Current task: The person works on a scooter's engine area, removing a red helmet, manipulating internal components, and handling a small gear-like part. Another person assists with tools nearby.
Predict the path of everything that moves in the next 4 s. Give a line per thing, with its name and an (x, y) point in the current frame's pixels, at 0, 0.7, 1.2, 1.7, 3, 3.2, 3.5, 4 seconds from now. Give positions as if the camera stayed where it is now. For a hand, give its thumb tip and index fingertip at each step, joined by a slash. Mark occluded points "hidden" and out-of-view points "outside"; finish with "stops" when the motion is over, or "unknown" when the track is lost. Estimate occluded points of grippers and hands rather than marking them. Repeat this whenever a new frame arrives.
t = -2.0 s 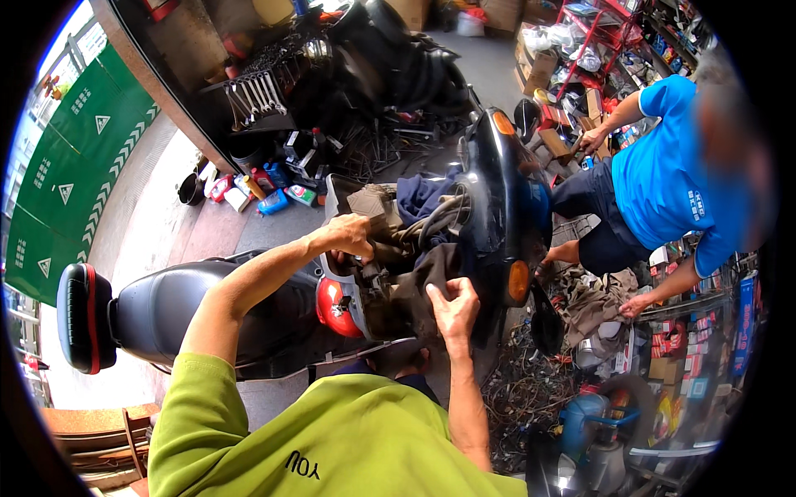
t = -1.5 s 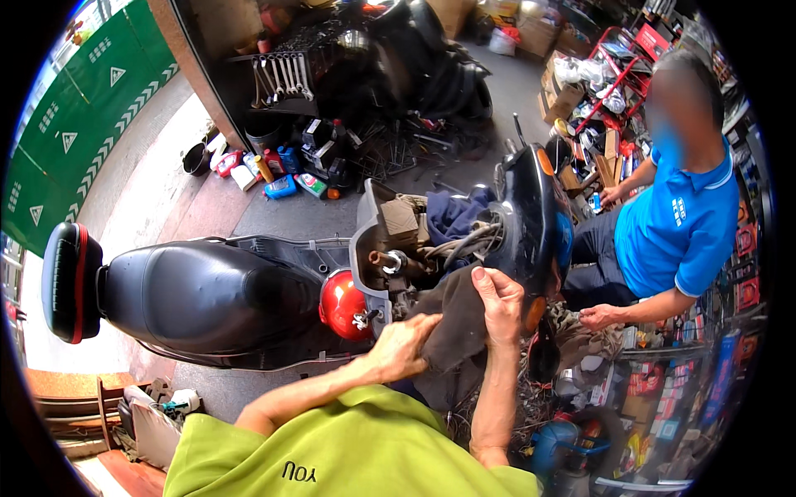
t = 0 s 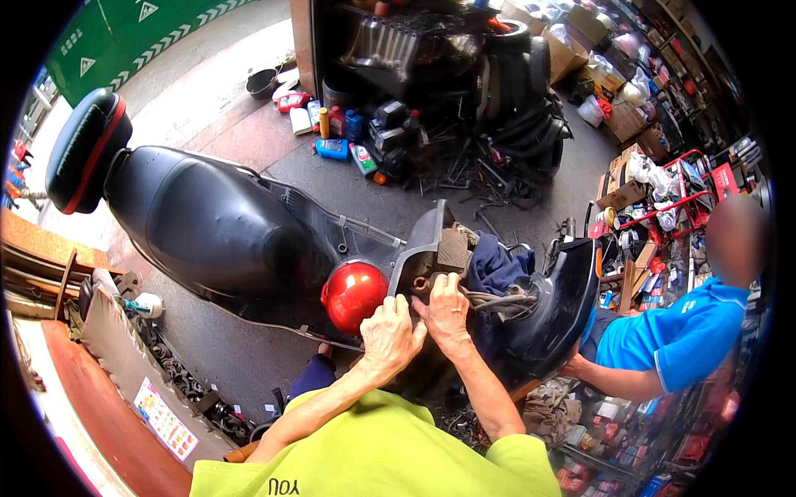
dark brown rag: (429, 348) (439, 342) (427, 333) (433, 335) (429, 340) (427, 343) (436, 330) (449, 332)
left hand: (421, 324)/(402, 302) (432, 361)/(429, 337) (441, 359)/(440, 350) (444, 368)/(438, 368) (446, 385)/(450, 371) (441, 383)/(443, 371) (441, 381)/(443, 370) (452, 375)/(452, 368)
right hand: (415, 299)/(436, 284) (420, 303)/(439, 287) (422, 300)/(447, 287) (427, 306)/(449, 285) (425, 301)/(446, 283) (424, 301)/(441, 284) (436, 303)/(440, 276) (439, 304)/(441, 280)

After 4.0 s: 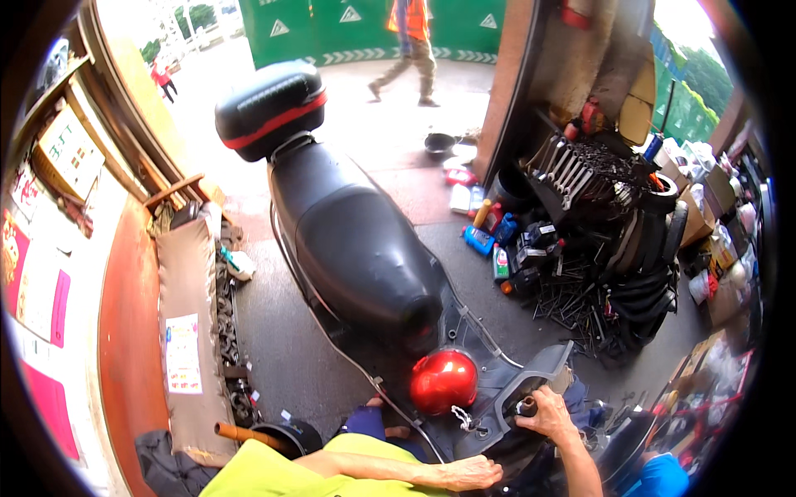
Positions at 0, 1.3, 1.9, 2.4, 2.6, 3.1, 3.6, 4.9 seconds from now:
dark brown rag: (529, 445) (523, 443) (519, 447) (527, 449) (527, 455) (507, 449) (512, 431) (520, 418)
left hand: (491, 481)/(494, 475) (483, 485)/(491, 477) (483, 487)/(487, 480) (501, 486)/(512, 472) (518, 420)/(531, 412) (503, 404)/(514, 399) (497, 410)/(512, 397) (503, 433)/(523, 404)
right hand: (518, 419)/(531, 401) (522, 420)/(536, 397) (519, 419)/(537, 400) (526, 447)/(537, 439) (525, 454)/(534, 450) (505, 444)/(519, 445) (506, 425)/(525, 425) (507, 417)/(532, 404)

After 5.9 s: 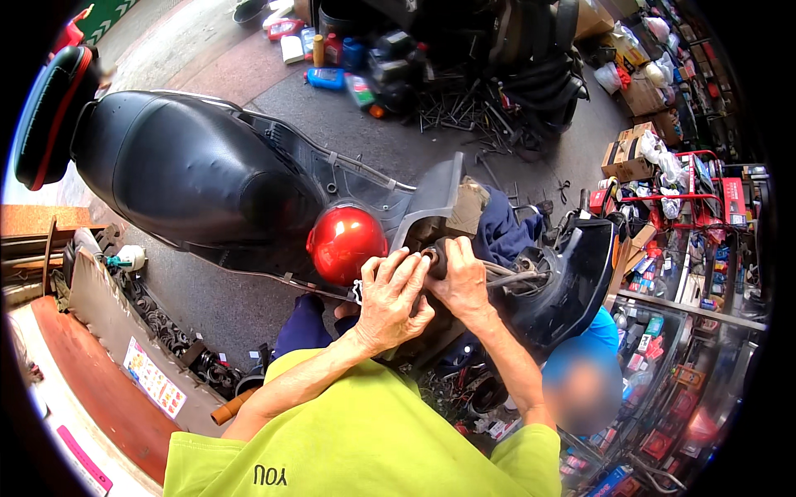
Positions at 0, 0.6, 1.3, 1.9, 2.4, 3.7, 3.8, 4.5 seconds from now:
dark brown rag: (435, 268) (440, 309) (429, 267) stops

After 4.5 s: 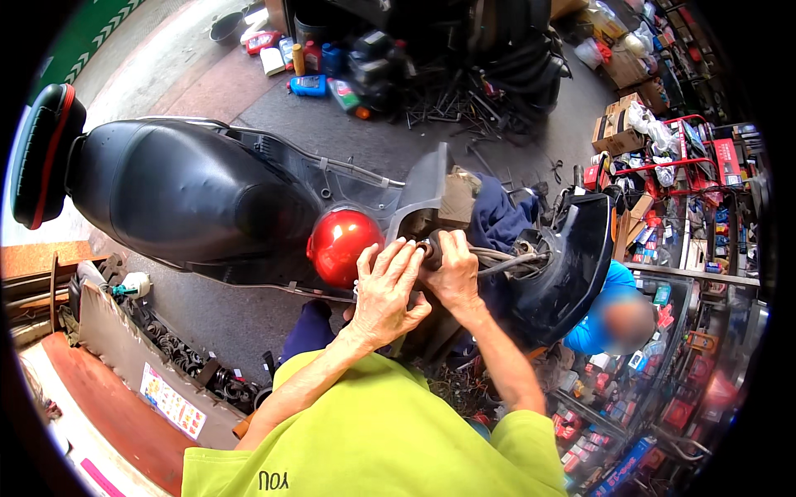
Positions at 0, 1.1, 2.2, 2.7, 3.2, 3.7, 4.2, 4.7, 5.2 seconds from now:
dark brown rag: (432, 258) (425, 258) (430, 313) (437, 307) (434, 312) (426, 254) (441, 306) (457, 288) (456, 291)
left hand: (418, 295)/(421, 249) (410, 296)/(415, 251) (409, 295)/(415, 248) (407, 292)/(415, 247) (410, 292)/(417, 247) (411, 293)/(417, 247) (412, 289)/(418, 243) (404, 255)/(419, 241) (399, 258)/(410, 232)
right hand: (414, 261)/(437, 236) (414, 268)/(432, 238) (416, 270)/(431, 238) (422, 262)/(427, 230) (418, 264)/(431, 238) (408, 256)/(437, 243) (435, 264)/(449, 240) (448, 289)/(462, 285) (441, 289)/(457, 288)

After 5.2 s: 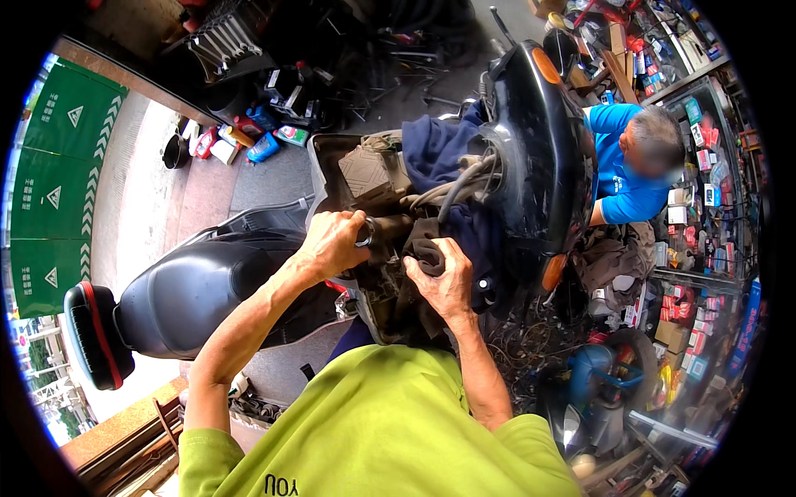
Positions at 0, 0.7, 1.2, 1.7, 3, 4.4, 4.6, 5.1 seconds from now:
dark brown rag: (425, 251) (375, 231) (425, 274) (391, 221) (395, 205) (401, 222) (398, 223) (407, 228)
left hand: (361, 251)/(357, 224) (361, 266)/(338, 243) (395, 288)/(352, 237) (395, 284)/(346, 241) (413, 281)/(339, 244) stops
right hand: (408, 258)/(426, 247) (369, 251)/(377, 227) (389, 245)/(378, 216) (378, 235)/(383, 210) (393, 226)/(391, 198) (399, 232)/(378, 204) (402, 231)/(372, 204) (400, 234)/(386, 203)

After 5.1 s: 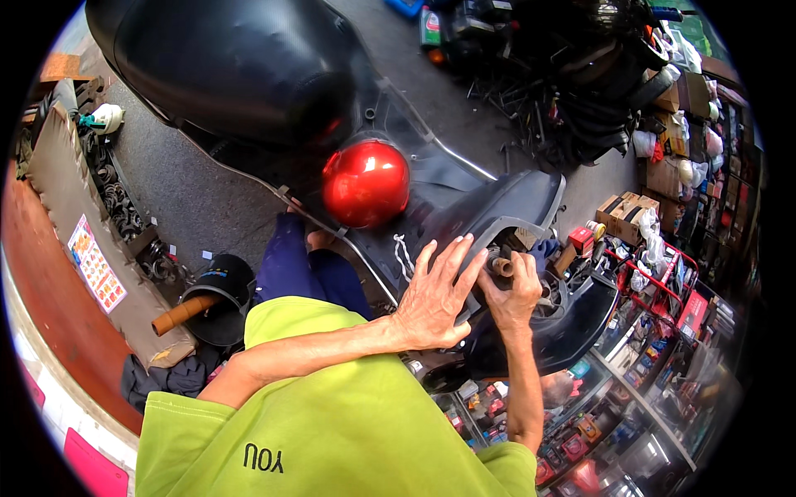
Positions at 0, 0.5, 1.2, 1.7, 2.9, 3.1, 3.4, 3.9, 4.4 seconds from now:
dark brown rag: (498, 281) (496, 278) (449, 310) (451, 299) (446, 293) (447, 294) (451, 296) (475, 311) (475, 311)
left hand: (464, 319)/(484, 251) (464, 318)/(482, 249) (473, 255)/(488, 251) (471, 253)/(483, 236) (478, 254)/(478, 222) (473, 249)/(474, 215) (474, 248)/(482, 223) (484, 246)/(475, 220) (478, 253)/(475, 222)
right hand: (483, 272)/(510, 252) (483, 272)/(510, 253) (456, 330)/(466, 318) (439, 320)/(449, 313) (443, 309)/(450, 306) (444, 310)/(451, 306) (443, 311)/(452, 307) (463, 321)/(476, 324) (454, 314)/(466, 316)

